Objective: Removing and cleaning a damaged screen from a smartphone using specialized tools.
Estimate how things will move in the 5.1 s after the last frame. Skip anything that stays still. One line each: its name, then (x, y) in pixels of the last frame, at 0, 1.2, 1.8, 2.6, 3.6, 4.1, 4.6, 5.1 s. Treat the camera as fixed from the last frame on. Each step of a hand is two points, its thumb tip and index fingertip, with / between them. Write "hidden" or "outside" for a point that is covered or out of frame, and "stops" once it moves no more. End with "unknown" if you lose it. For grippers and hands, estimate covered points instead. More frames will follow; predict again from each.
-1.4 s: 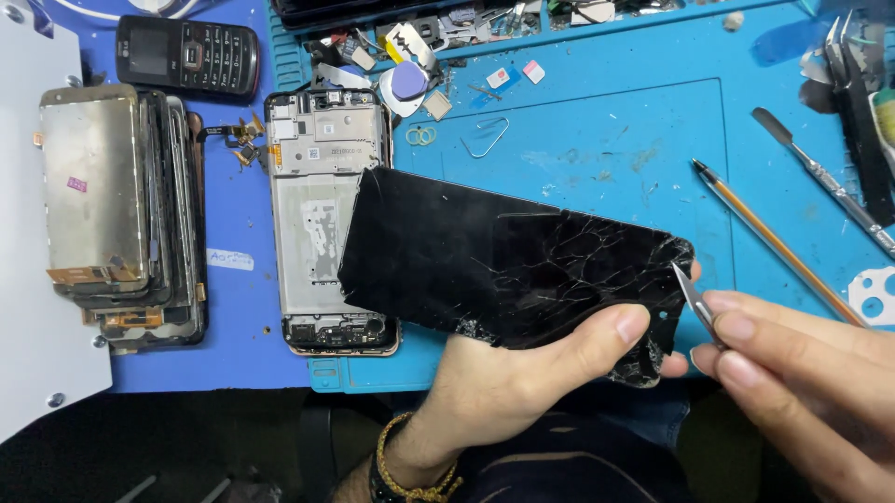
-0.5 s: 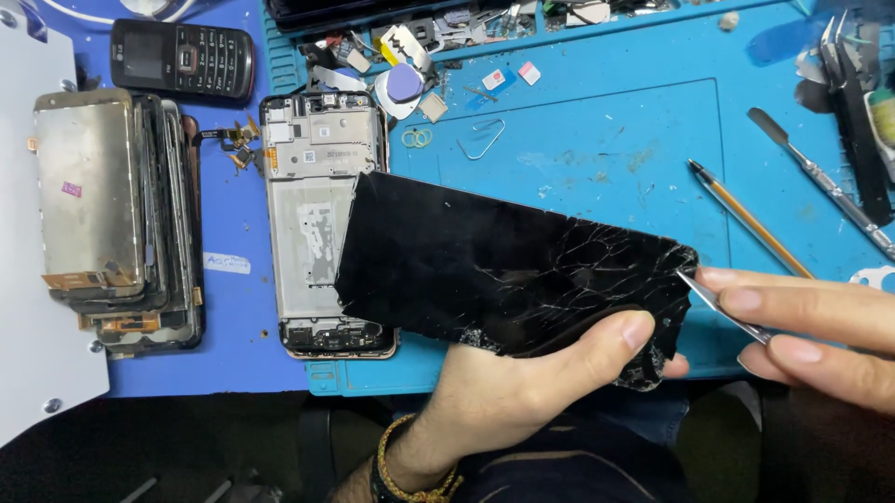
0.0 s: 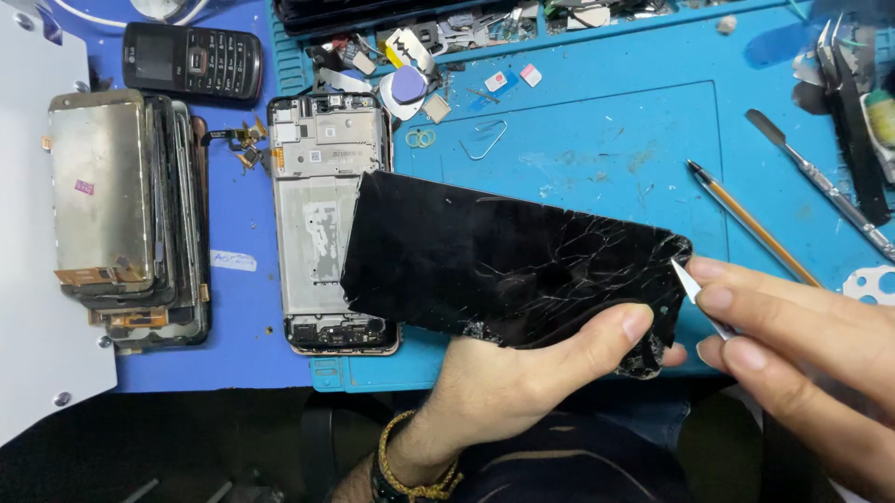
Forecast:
cracked black phone screen: (515, 271) (510, 271) (479, 271) (482, 275) (502, 268) (499, 260) (504, 263) (514, 263)
metal scalpel: (733, 337) (753, 299) (712, 340) (864, 231) (891, 248) (865, 244) (842, 220) (834, 251)
left hand: (636, 324)/(645, 295) (629, 320)/(655, 284) (586, 295)/(612, 242) (606, 300)/(628, 236) (632, 314)/(657, 272) (623, 304)/(651, 260) (627, 314)/(652, 266) (635, 321)/(659, 272)
right hand: (746, 352)/(706, 296) (788, 324)/(764, 287) (679, 296)/(676, 262) (708, 255)/(726, 232) (857, 226)/(844, 225) (831, 235)/(818, 245) (834, 225)/(862, 208) (808, 209)/(779, 185)

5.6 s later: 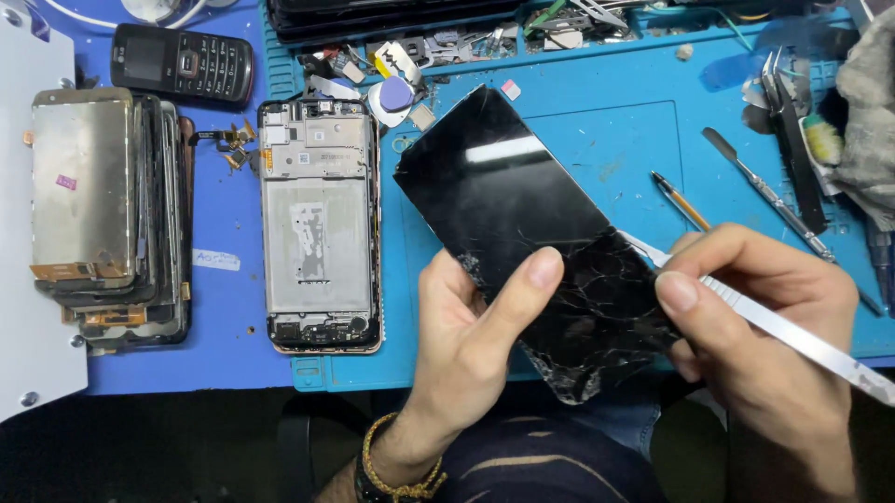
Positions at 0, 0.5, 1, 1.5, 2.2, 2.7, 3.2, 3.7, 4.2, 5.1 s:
cracked black phone screen: (538, 245) (504, 233) (510, 219) (511, 217) (512, 215) (516, 218) (519, 217) (517, 222) (509, 222) (503, 220)
metal scalpel: (748, 309) (780, 252) (805, 206) (753, 254) (732, 242) (731, 238) (723, 236) (718, 227) (724, 240) (724, 239)
left hand: (550, 270)/(565, 254) (557, 285)/(572, 220) (568, 275)/(577, 204) (575, 272)/(583, 216) (575, 275)/(584, 222) (579, 281)/(586, 216) (584, 286)/(588, 227) (586, 295)/(600, 243) (577, 288)/(584, 230) (576, 285)/(576, 225)
right hand: (665, 276)/(665, 289) (743, 253)/(735, 207) (856, 272)/(804, 258) (779, 254)/(740, 264) (741, 224)/(747, 207) (731, 216)/(740, 206) (718, 220)/(724, 228) (707, 223)/(706, 240) (714, 232)/(729, 224) (695, 224)/(709, 236)

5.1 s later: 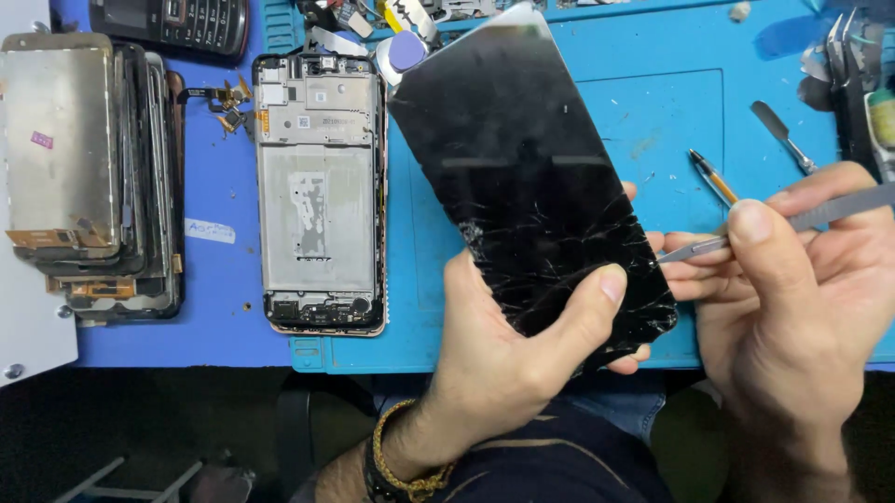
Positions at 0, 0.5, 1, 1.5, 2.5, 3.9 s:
left hand: (617, 275)/(620, 202) (603, 266)/(613, 200) (603, 269)/(614, 195) (627, 284)/(637, 262) (591, 272)/(603, 202) (609, 266)/(621, 200)
right hand: (758, 205)/(771, 219) (762, 206)/(763, 226) (774, 227)/(776, 228) (775, 214)/(775, 214) (779, 242)/(809, 228) (805, 229)/(778, 229)

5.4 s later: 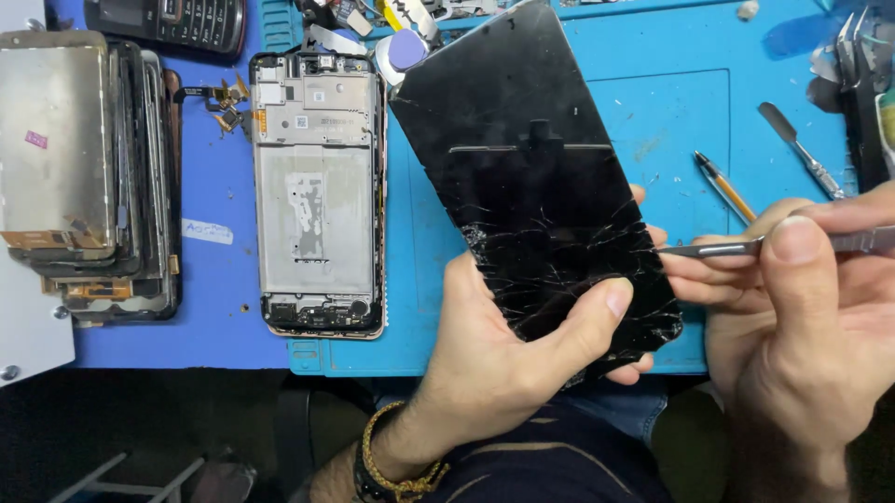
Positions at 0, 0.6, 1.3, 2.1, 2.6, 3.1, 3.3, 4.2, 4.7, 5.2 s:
cracked black phone screen: (538, 196) (546, 201) (550, 190) (549, 193) (554, 200) (559, 198) (557, 198) (558, 198) (558, 202) (551, 201)
metal scalpel: (804, 246) (802, 227) (803, 231) (801, 232) (798, 226) (800, 220) (808, 232) (807, 218) (807, 221) (804, 225)
right hand: (796, 221)/(791, 219) (785, 210)/(769, 232) (818, 226)/(809, 217) (803, 216)/(801, 200) (787, 216)/(805, 209) (778, 217)/(790, 221) (790, 226)/(803, 220) (787, 208)/(793, 213) (782, 212)/(795, 212) (779, 214)/(795, 213)

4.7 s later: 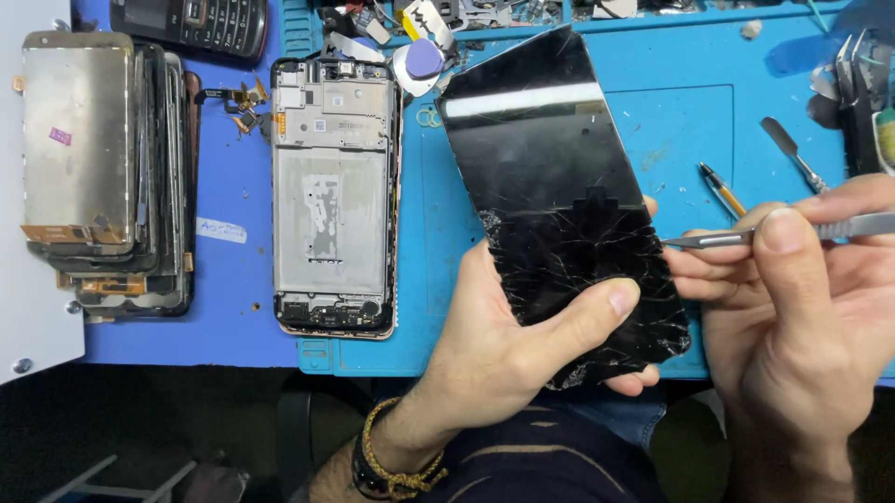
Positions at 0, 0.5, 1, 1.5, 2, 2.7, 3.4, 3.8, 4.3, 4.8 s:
metal scalpel: (804, 232) (802, 235) (801, 230) (807, 232) (790, 281) (796, 272) (799, 269) (803, 268) (799, 283) (797, 276)
left hand: (627, 290)/(640, 211) (620, 285)/(634, 210) (622, 288)/(633, 211) (630, 298)/(645, 221) (615, 289)/(628, 215) (619, 294)/(628, 224) (622, 294)/(633, 225) (622, 295)/(636, 227) stops
right hand: (780, 222)/(792, 223) (777, 224)/(792, 224) (772, 223)/(782, 232) (769, 217)/(774, 237) (763, 263)/(784, 255) (779, 253)/(792, 267) (792, 252)/(796, 260) (788, 252)/(793, 266) (781, 264)/(792, 275) (780, 264)/(753, 279)

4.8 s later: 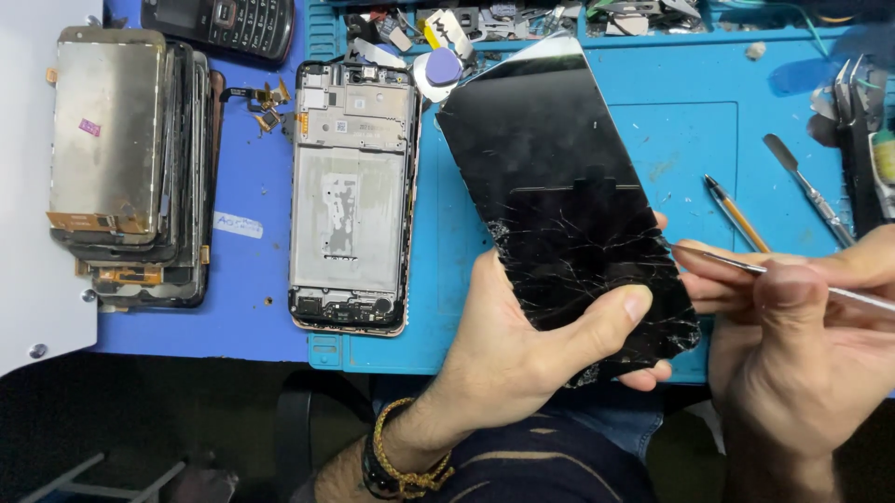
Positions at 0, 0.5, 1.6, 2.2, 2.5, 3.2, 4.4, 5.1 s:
cracked black phone screen: (568, 212) (579, 210) (551, 205) (564, 218) (568, 214) (562, 213) (572, 220) (579, 227)
metal scalpel: (804, 286) (792, 353) (726, 355) (800, 291) (804, 304) (748, 366) (796, 300) (822, 249)
left hand: (640, 300)/(651, 239) (644, 302)/(647, 272) (636, 298)/(643, 274) (627, 295)/(636, 258) (635, 299)/(643, 267) (635, 302)/(641, 275) (634, 311)/(640, 270) (641, 318)/(645, 277)
right hand: (789, 274)/(761, 289) (705, 297)/(717, 288) (663, 334)/(704, 310) (782, 281)/(791, 282) (788, 292)/(792, 292) (706, 331)/(745, 320) (677, 276)/(690, 253) (825, 262)/(813, 254)

